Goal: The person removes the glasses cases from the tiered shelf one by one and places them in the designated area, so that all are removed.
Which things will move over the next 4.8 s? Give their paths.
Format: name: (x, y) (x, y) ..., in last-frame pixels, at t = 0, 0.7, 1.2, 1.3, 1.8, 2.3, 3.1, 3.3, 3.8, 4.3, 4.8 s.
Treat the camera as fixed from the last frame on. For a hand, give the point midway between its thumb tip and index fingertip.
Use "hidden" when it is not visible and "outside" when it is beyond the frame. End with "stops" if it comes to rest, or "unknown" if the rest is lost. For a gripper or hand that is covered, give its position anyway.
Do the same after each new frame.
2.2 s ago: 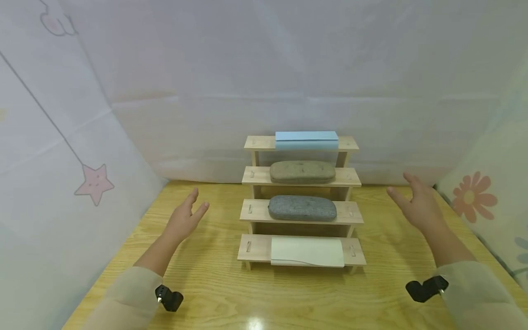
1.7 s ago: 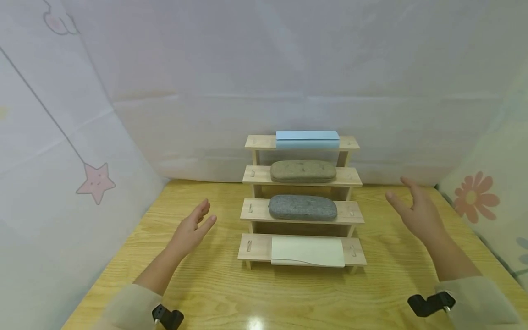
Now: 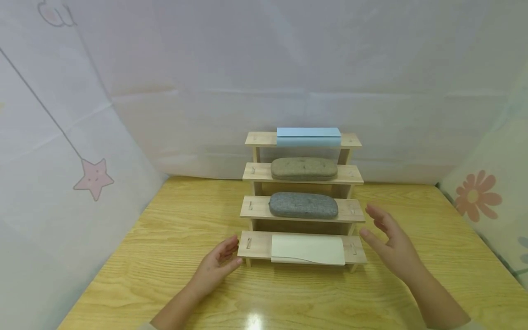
cream folding glasses case: (308, 249) (308, 249) (308, 249) (308, 249) (308, 249) (308, 249) (308, 250) (308, 250) (314, 246) (327, 237) (351, 221)
right hand: (358, 217) (342, 233) (329, 244) (327, 247) (321, 251) (316, 252) (314, 255) (315, 255) (321, 251) (335, 241) (362, 228)

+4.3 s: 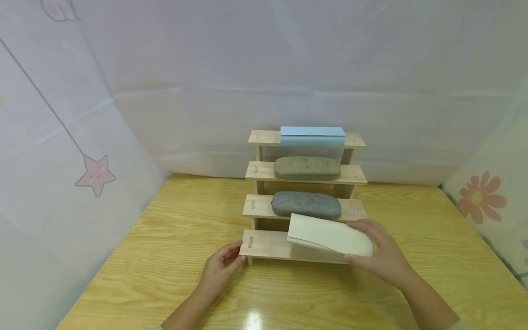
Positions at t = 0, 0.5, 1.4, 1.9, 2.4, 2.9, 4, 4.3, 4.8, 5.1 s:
cream folding glasses case: (330, 237) (354, 222) (408, 205) (423, 209) (425, 219) (422, 230) (412, 242) (409, 242) stops
right hand: (338, 241) (365, 228) (418, 210) (431, 213) (434, 225) (429, 238) (419, 248) stops

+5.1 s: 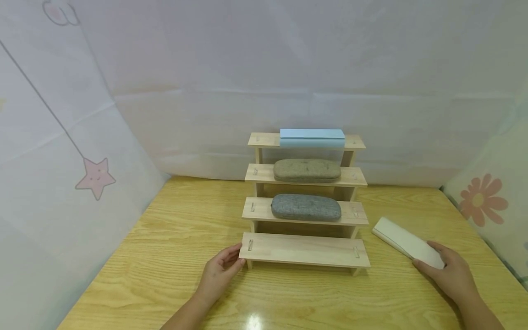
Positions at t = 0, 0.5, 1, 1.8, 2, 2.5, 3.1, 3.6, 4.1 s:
cream folding glasses case: (408, 245) (410, 239) (409, 234) stops
right hand: (415, 251) (416, 246) (416, 239) (418, 233) (421, 231) (423, 225) (411, 217) (395, 213) (376, 208)

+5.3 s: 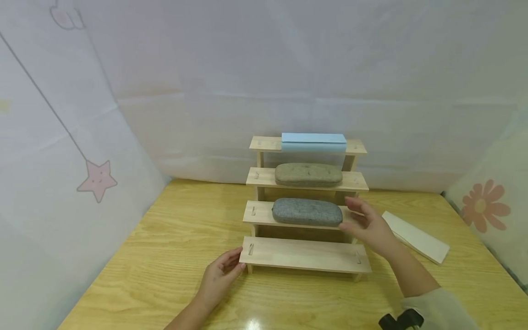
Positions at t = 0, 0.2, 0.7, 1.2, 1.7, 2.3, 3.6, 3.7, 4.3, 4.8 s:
gray fabric glasses case: (308, 212) (308, 212) (308, 212) (308, 212) (307, 211) hidden (320, 205) (323, 205) (346, 199) (376, 196)
right hand: (336, 212) (332, 212) (321, 213) (311, 211) (306, 211) unknown

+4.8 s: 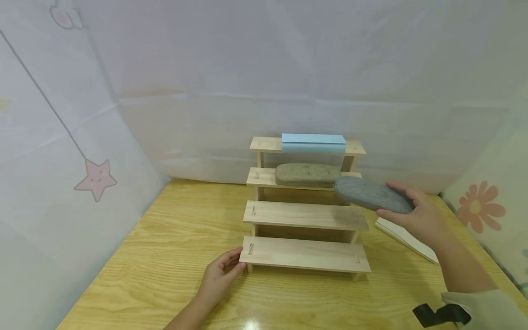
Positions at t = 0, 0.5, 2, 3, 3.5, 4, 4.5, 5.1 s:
gray fabric glasses case: (375, 196) (398, 204) (409, 238) (402, 248) (399, 250) (399, 251) (400, 251) (404, 251)
right hand: (375, 195) (400, 202) (411, 241) (402, 249) (399, 253) (398, 254) (404, 258) (411, 258)

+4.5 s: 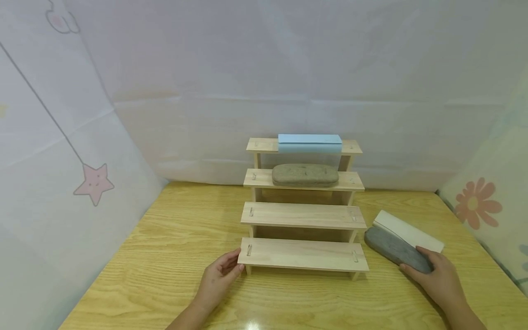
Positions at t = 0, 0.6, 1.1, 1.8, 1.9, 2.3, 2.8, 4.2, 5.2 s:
cream folding glasses case: (408, 234) (408, 234) (408, 232) (407, 225) (407, 225) (406, 219) (404, 213) stops
gray fabric glasses case: (398, 249) (402, 249) (406, 250) (412, 244) (412, 243) (413, 237) (411, 230) (409, 226) (409, 226)
right hand: (402, 256) (409, 256) (416, 256) (425, 249) (425, 247) (426, 241) (425, 234) (427, 222) (401, 196)

